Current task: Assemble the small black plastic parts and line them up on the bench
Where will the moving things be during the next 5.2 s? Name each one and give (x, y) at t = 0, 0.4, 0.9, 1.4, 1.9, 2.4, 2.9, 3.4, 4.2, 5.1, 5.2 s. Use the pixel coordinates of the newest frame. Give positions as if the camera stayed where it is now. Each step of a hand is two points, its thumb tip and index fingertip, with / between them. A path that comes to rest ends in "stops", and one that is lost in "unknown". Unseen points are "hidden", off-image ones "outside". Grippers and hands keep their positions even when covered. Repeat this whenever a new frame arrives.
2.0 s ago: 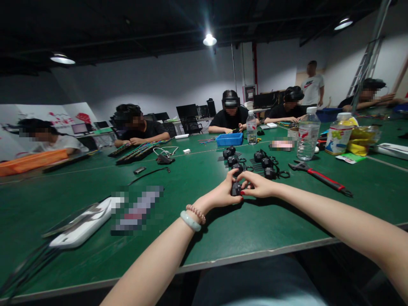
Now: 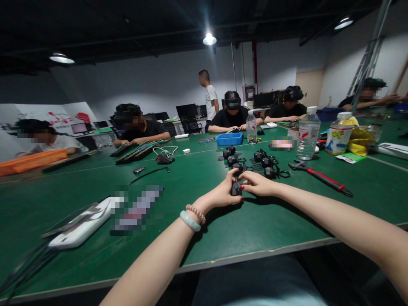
right hand: (242, 189)/(239, 183) (245, 195)/(238, 182) (244, 197)/(237, 183) (244, 194)/(237, 183) (243, 194)/(237, 183) (243, 193)/(237, 184) (242, 191)/(237, 184) (242, 191)/(238, 184) (245, 198)/(237, 183) stops

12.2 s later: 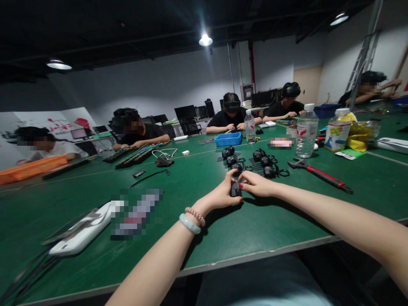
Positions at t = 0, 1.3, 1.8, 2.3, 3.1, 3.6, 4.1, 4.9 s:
right hand: (241, 187)/(239, 184) (245, 198)/(237, 184) (245, 198)/(237, 183) (244, 197)/(238, 184) (243, 195)/(237, 185) (242, 194)/(238, 187) stops

